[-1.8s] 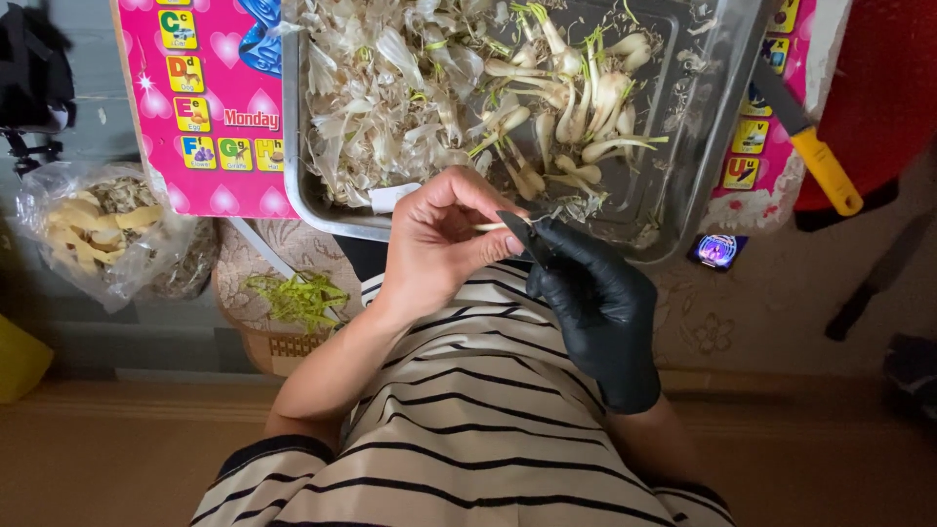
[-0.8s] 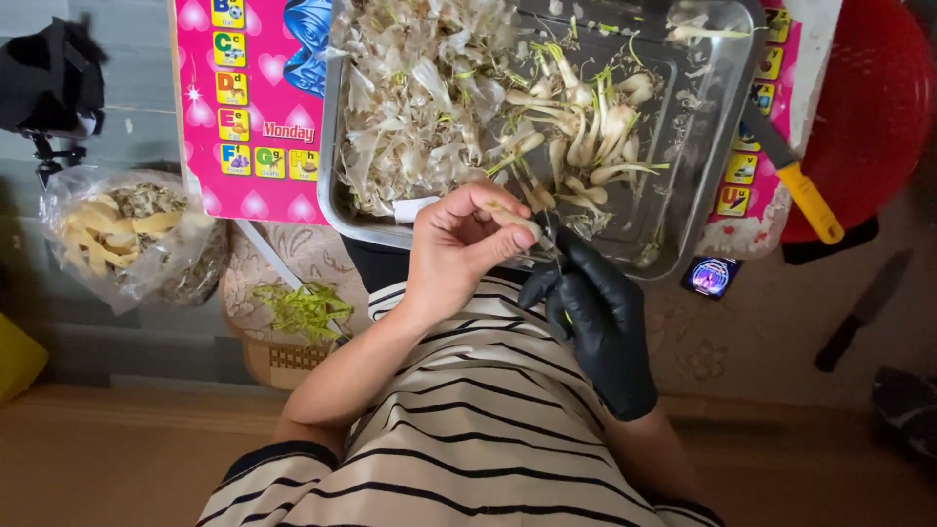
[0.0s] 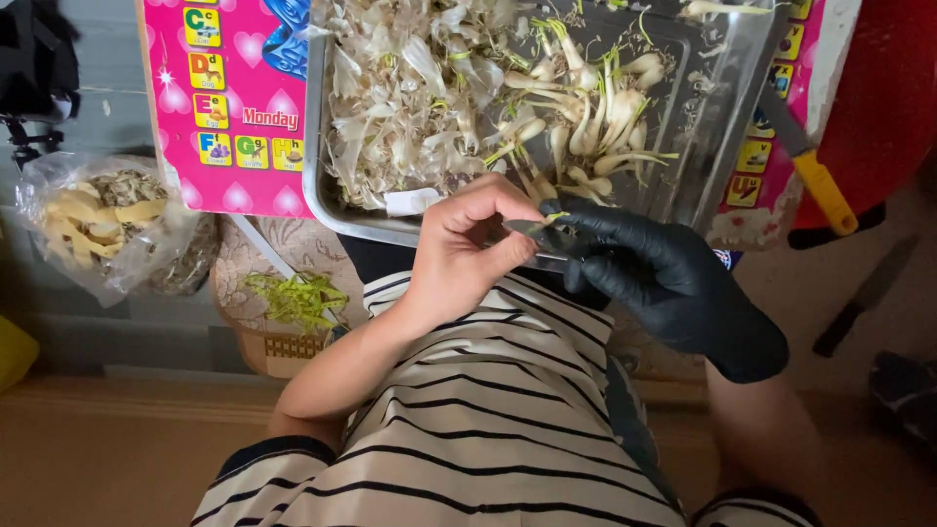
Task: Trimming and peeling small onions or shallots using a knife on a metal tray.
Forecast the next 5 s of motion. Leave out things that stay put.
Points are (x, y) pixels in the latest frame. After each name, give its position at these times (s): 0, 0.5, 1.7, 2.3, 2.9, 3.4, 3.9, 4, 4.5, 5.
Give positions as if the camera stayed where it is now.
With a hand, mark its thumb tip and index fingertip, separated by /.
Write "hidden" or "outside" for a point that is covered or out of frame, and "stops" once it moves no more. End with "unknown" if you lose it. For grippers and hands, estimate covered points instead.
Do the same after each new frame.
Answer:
yellow-handled paring knife: (571, 247) (578, 251) (591, 243) (640, 255) (556, 261) (561, 252) (559, 261) (560, 262) (571, 273) (606, 249)
left hand: (547, 238)/(543, 227) (550, 246)/(541, 229) (534, 222)/(536, 207) (514, 211)/(523, 202) (523, 215)/(533, 208) (524, 211)/(526, 199) (529, 210)/(533, 198) (527, 210)/(531, 198) (527, 204)/(534, 192) (531, 213)/(531, 204)
right hand: (590, 267)/(568, 212) (593, 272)/(573, 217) (546, 245)/(568, 221) (606, 211)/(608, 210) (561, 273)/(565, 199) (572, 274)/(573, 201) (563, 278)/(564, 200) (563, 277)/(564, 199) (580, 288)/(576, 215) (539, 237)/(567, 204)

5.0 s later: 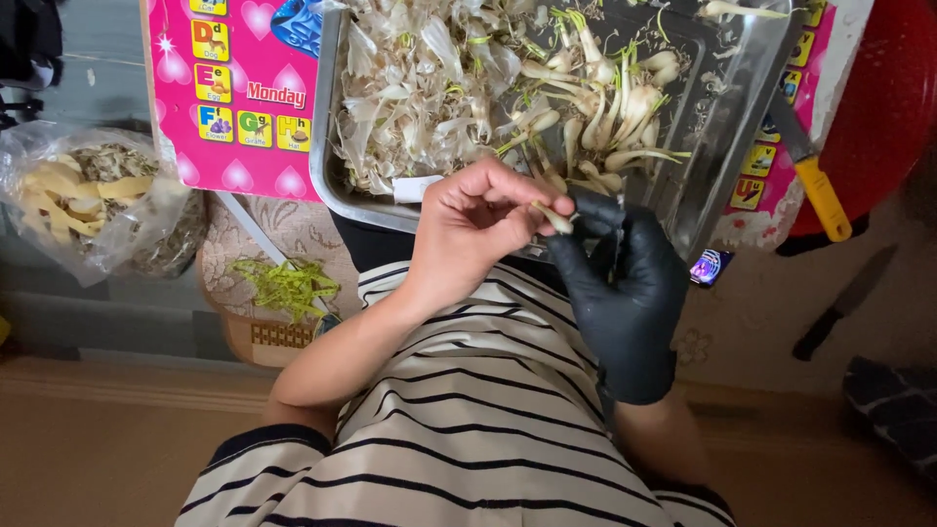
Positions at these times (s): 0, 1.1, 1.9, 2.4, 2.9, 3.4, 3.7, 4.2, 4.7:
small white shallot: (555, 218) (560, 230) (561, 231) (545, 211) (559, 211) (554, 206) stops
yellow-handled paring knife: (616, 249) (621, 266) (626, 248) (599, 274) (567, 271) (566, 272) (562, 269) (562, 260) (562, 256)
left hand: (545, 209)/(546, 200) (549, 226)/(547, 211) (556, 234)/(562, 216) (544, 210)/(544, 189) (557, 232)/(557, 192) (559, 227)/(554, 187) stops
right hand: (549, 234)/(580, 202) (560, 242)/(583, 232) (562, 247)/(572, 237) (600, 282)/(606, 214) (568, 274)/(578, 195) (566, 279)/(570, 208) (564, 276)/(565, 206) (563, 261)/(565, 189) (556, 251)/(562, 181)

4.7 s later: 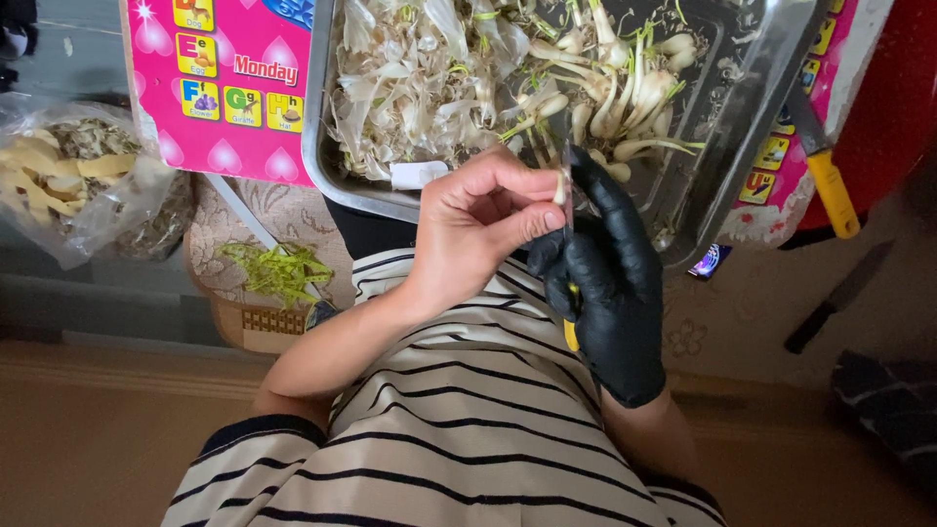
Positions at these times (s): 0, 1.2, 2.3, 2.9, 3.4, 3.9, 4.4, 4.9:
small white shallot: (561, 189) (566, 223) (572, 222) (560, 226) (553, 226) (556, 213) (541, 222) (557, 207)
yellow-handled paring knife: (570, 249) (611, 255) (627, 257) (616, 244) (598, 238) (618, 232) (595, 238) (611, 231)
left hand: (567, 215)/(557, 176) (556, 220)/(553, 210) (563, 221)/(561, 214) (545, 222)/(542, 219) (545, 221)/(538, 221) (551, 214)/(546, 209) (534, 227)/(527, 218) (542, 213)/(545, 206)
right hand: (564, 243)/(572, 170) (566, 229)/(595, 218) (569, 228)/(578, 228) (561, 236)/(558, 237) (556, 232)/(557, 250) (565, 230)/(571, 219) (540, 233)/(540, 221) (563, 216)/(556, 217)

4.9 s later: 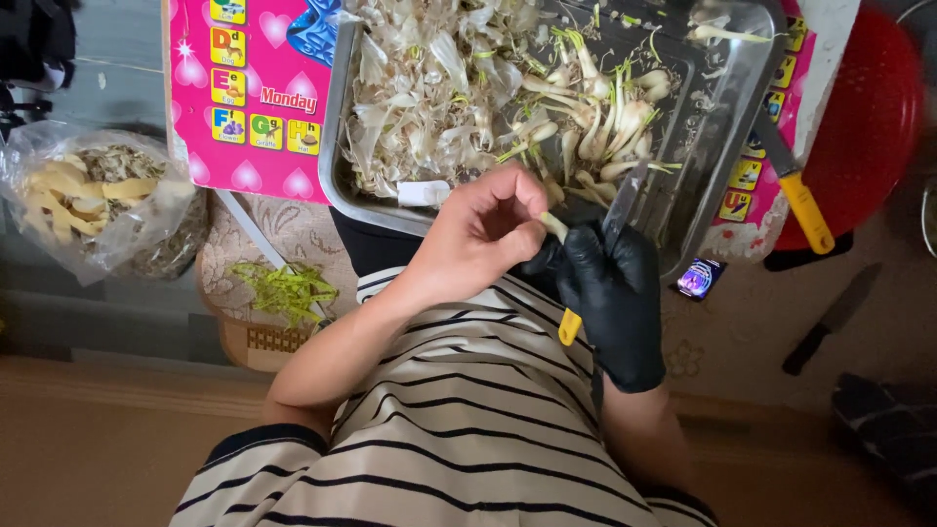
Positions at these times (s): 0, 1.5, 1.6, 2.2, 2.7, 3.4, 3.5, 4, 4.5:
small white shallot: (555, 227) (588, 194) (594, 211) (591, 269) (589, 238) (584, 217) (587, 220) (608, 218) (582, 233)
yellow-handled paring knife: (605, 249) (619, 233) (626, 251) (617, 271) (651, 267) (662, 254) (669, 253) (682, 263) (643, 294)
left hand: (541, 233)/(544, 226) (569, 248)/(582, 216) (581, 262)/(596, 226) (570, 307)/(573, 293) (566, 248)/(559, 252) (547, 205)/(537, 194) (544, 196)/(537, 189) (572, 220)/(589, 197) (579, 235)/(580, 224)
right hand: (560, 236)/(554, 237) (615, 194)/(600, 190) (611, 207)/(598, 206) (604, 239)/(586, 248) (582, 255)/(598, 226) (599, 222)/(605, 217) (609, 221)/(614, 216) (620, 227)/(626, 205) (575, 239)/(592, 224)

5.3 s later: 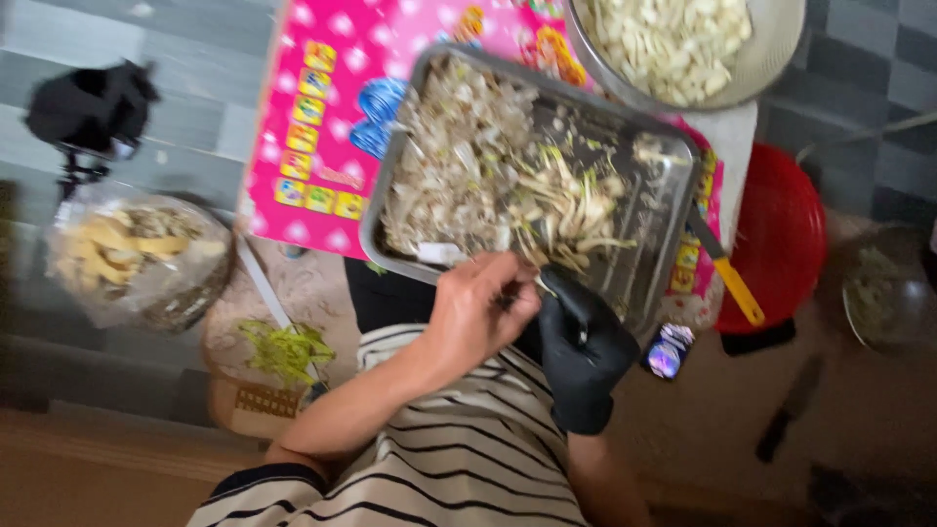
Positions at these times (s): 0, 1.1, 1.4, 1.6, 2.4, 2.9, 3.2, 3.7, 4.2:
small white shallot: (542, 281) (546, 277) (570, 244) (572, 243) (558, 247) (572, 248) (550, 262) (543, 261) (537, 256)
yellow-handled paring knife: (581, 332) hidden hidden hidden (597, 291) (626, 286) (610, 301) (613, 307) (603, 308)
left hand: (530, 282)/(529, 287) (531, 291)/(532, 281) (536, 287)/(536, 277) (541, 280)/(535, 276) (530, 258)/(520, 252) (547, 249)/(555, 246) (546, 260)/(548, 264) (529, 257)/(536, 261) (524, 253)/(520, 250)

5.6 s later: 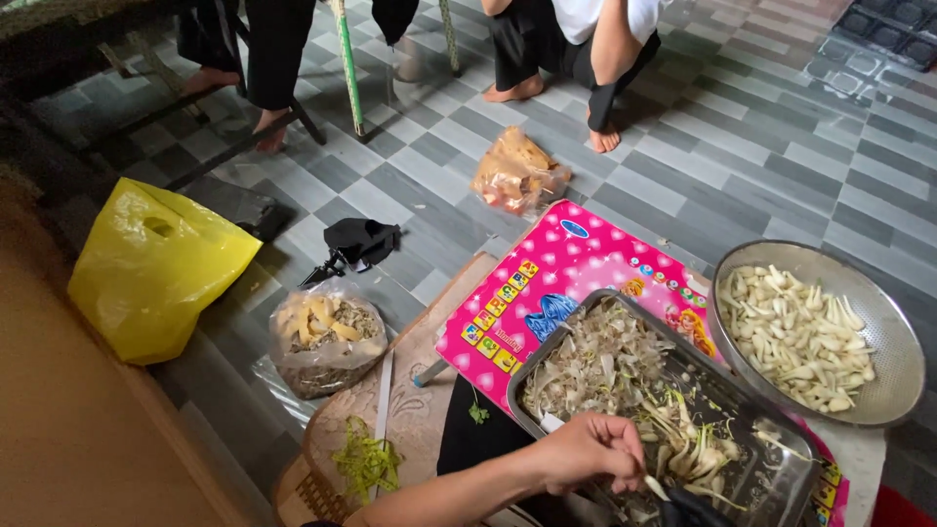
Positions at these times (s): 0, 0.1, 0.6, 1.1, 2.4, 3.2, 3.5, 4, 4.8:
small white shallot: (654, 486) (671, 499) (677, 482) (640, 477) (630, 495) (635, 501) (631, 500) (626, 503) (632, 488)
left hand: (635, 475)/(639, 467) (639, 476)/(644, 469) (656, 454)/(653, 459) (662, 502)/(658, 481) outside/(646, 482) (624, 515)/(635, 495) (622, 515)/(633, 497) (619, 512)/(626, 499) (624, 500)/(635, 474)

